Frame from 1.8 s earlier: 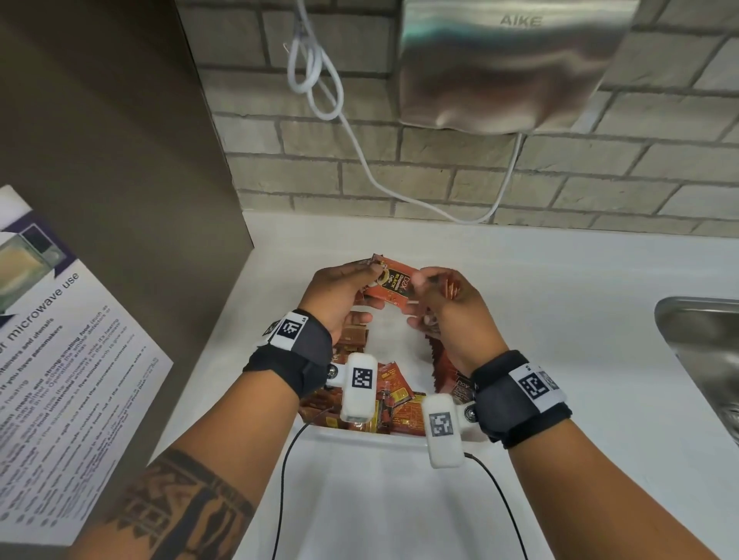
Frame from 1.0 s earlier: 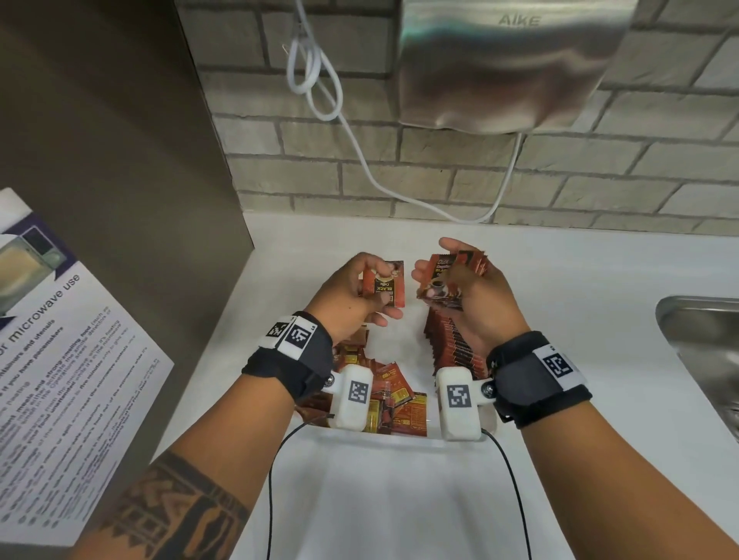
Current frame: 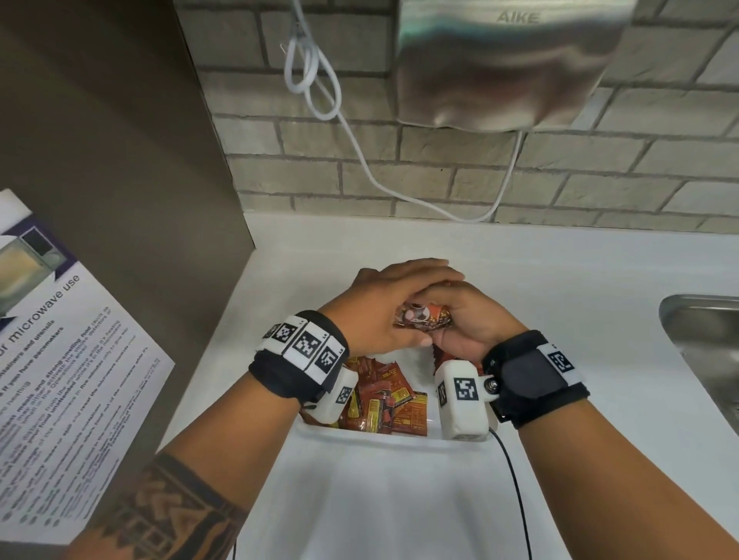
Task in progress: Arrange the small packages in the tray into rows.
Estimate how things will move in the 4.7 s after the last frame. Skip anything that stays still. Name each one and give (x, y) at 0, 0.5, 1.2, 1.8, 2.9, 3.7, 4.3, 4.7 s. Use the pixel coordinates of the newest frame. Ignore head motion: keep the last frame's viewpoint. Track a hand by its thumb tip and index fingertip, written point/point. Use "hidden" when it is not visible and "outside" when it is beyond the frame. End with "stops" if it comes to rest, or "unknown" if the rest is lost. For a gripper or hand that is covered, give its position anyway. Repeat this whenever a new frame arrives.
bunch of orange coffee sachets: (423, 314) (419, 310) (397, 293) (393, 297) (386, 346) (389, 348) (383, 299) (377, 304)
left hand: (427, 340)/(454, 273) (423, 336)/(447, 270) (418, 274)/(432, 255) (422, 307)/(418, 276) (411, 338)/(405, 342) (410, 340)/(407, 345) (419, 316)/(415, 301) (406, 304)/(396, 312)
right hand: (405, 299)/(392, 288) (399, 302)/(387, 295) (402, 293)/(404, 275) (424, 286)/(419, 277) (421, 305)/(411, 312) (423, 304)/(414, 298) (413, 288)/(415, 285) (424, 271)/(423, 275)

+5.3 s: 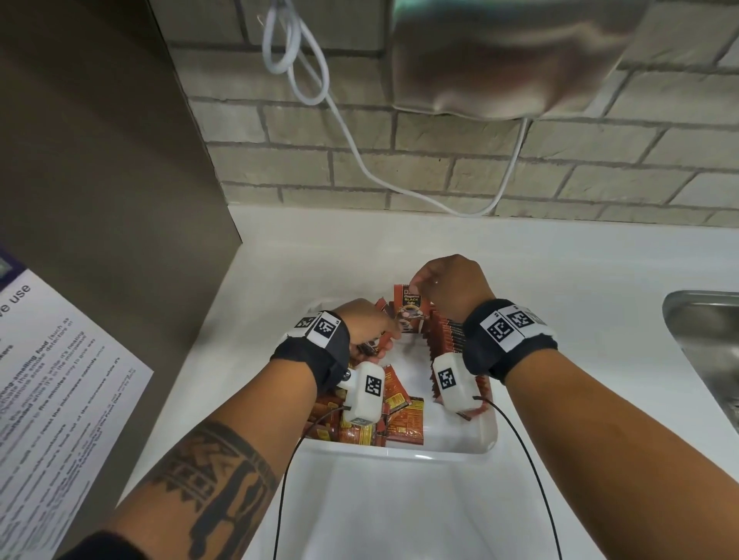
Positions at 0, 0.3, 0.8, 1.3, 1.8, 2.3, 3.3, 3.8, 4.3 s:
bunch of orange coffee sachets: (375, 337) (376, 343) (384, 346) (386, 348) (388, 302) (379, 303) (384, 350) (383, 352) (394, 309)
orange coffee sachet: hidden hidden hidden hidden hidden (400, 286) (405, 316) (406, 317) hidden
left hand: (399, 331)/(392, 340) (408, 331)/(396, 344) (408, 336)/(400, 344) (406, 339)/(400, 349) (414, 315)/(408, 312) (415, 314)/(406, 306) (410, 341)/(399, 353) (406, 342)/(400, 350) (419, 329)/(416, 315)
right hand: (424, 286)/(412, 293) (419, 288)/(410, 297) (417, 308)/(409, 313) (426, 303)/(412, 307) (412, 298)/(410, 299) (419, 277)/(419, 281) (426, 306)/(415, 317) (426, 301)/(415, 307) (412, 304)/(409, 300)

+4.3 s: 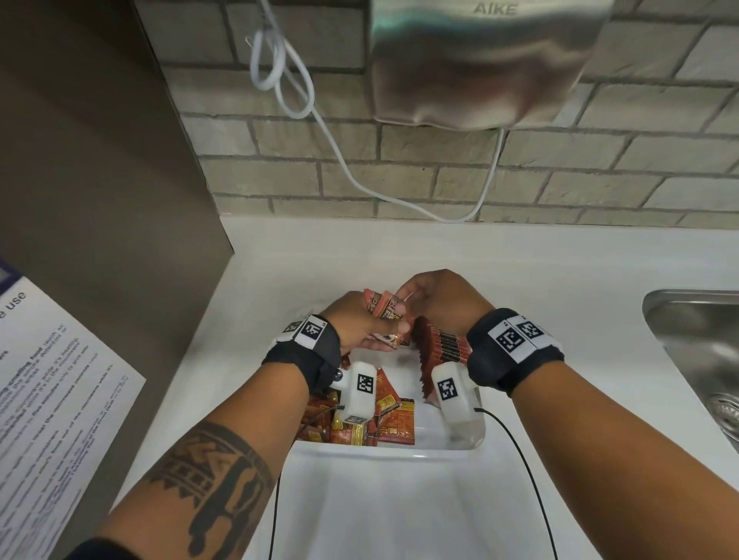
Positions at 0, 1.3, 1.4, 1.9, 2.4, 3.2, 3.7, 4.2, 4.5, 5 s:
left hand: (407, 330)/(404, 317) (399, 354)/(385, 360) (399, 354)/(385, 360) (397, 355)/(388, 363) (413, 316)/(408, 312) (399, 345)/(389, 349) (400, 352)/(386, 359) (398, 352)/(386, 359) (397, 346)/(417, 331) (405, 326)/(389, 325)
right hand: (399, 306)/(397, 302) (410, 311)/(399, 321) (412, 311)/(398, 322) (414, 307)/(400, 313) (401, 299)/(401, 298) (417, 311)/(406, 322) (412, 320)/(403, 327) (406, 310)/(404, 303) (410, 306)/(401, 304) (406, 282)/(404, 286)

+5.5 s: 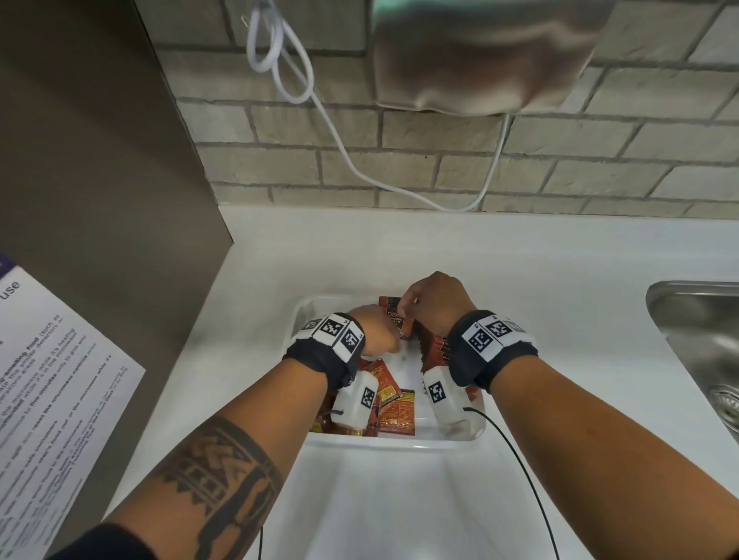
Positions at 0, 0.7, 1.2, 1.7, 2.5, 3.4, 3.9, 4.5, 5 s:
handful of orange and yellow sachets: (383, 384) (383, 384) (383, 384) (376, 384) (361, 392) (375, 371) (392, 349) (386, 306) (385, 316)
left hand: (395, 344)/(389, 344) (399, 350)/(389, 347) (386, 351)/(385, 342) (360, 393)/(381, 348) (338, 386)/(365, 362) (341, 379)/(345, 374) (353, 362)/(362, 359) (376, 260)/(397, 273) (389, 289)/(398, 285)
right hand: (408, 309)/(401, 319) (406, 314)/(402, 312) (416, 294)/(404, 296) (377, 401)/(387, 373) (367, 391)/(381, 389) (388, 356)/(393, 362) (407, 331)/(412, 339) (401, 291)/(400, 296) (383, 311)/(399, 293)

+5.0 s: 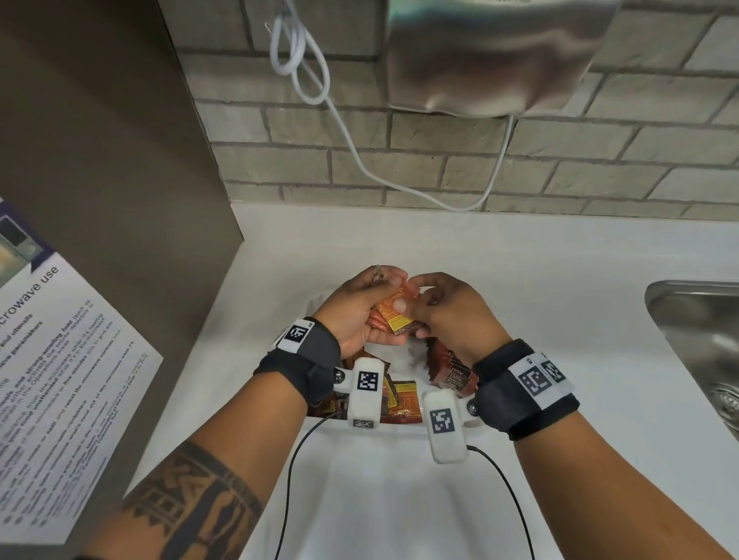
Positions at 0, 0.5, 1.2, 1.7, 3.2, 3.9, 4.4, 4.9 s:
handful of orange and yellow sachets: (394, 307) (399, 307) (391, 290) (385, 287) (401, 294) (396, 295) (386, 281) (410, 288)
left hand: (399, 281)/(407, 278) (393, 270)/(400, 275) (381, 264)/(385, 263) (391, 280)/(384, 260) (414, 300)/(406, 272) (400, 280)/(394, 269) (379, 269)/(380, 252) (411, 291)/(399, 274)
right hand: (393, 302)/(408, 286) (402, 304)/(418, 289) (420, 301)/(413, 296) (411, 290)/(409, 279) (409, 286)/(412, 262) (405, 280)/(411, 279) (414, 278)/(413, 278) (408, 281)/(418, 269)

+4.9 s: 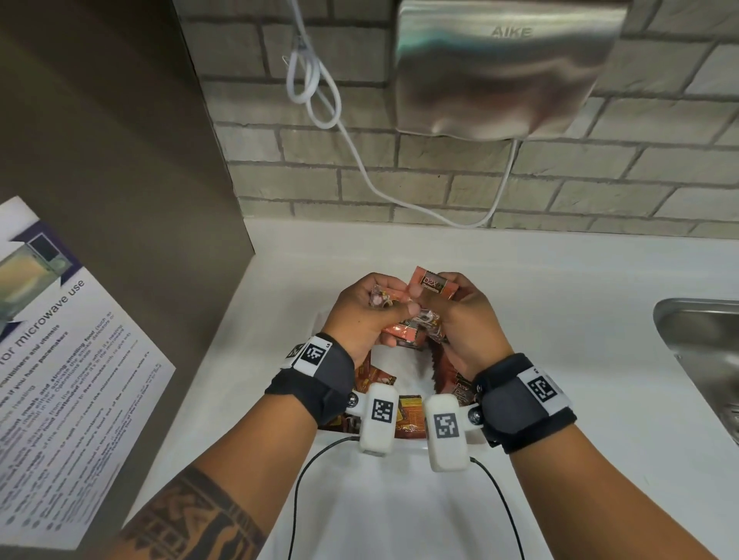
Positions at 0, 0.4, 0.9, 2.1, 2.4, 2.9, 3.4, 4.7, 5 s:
handful of orange and yellow sachets: (416, 304) (398, 299) (412, 295) (420, 300) (433, 302) (420, 324) (416, 328) (388, 295) (398, 287)
left hand: (417, 307)/(406, 290) (389, 293)/(395, 272) (411, 305)/(398, 279) (394, 287)/(395, 276) (425, 318)/(408, 284) (423, 348)/(450, 296) (412, 348)/(442, 301) (413, 299)/(411, 273) (420, 317)/(418, 282)
right hand: (415, 297)/(424, 285) (408, 304)/(416, 294) (410, 293)/(423, 277) (400, 287)/(414, 277) (407, 296)/(408, 283) (401, 308)/(393, 298) (397, 310)/(389, 301) (413, 284)/(420, 275) (424, 274)/(424, 270)

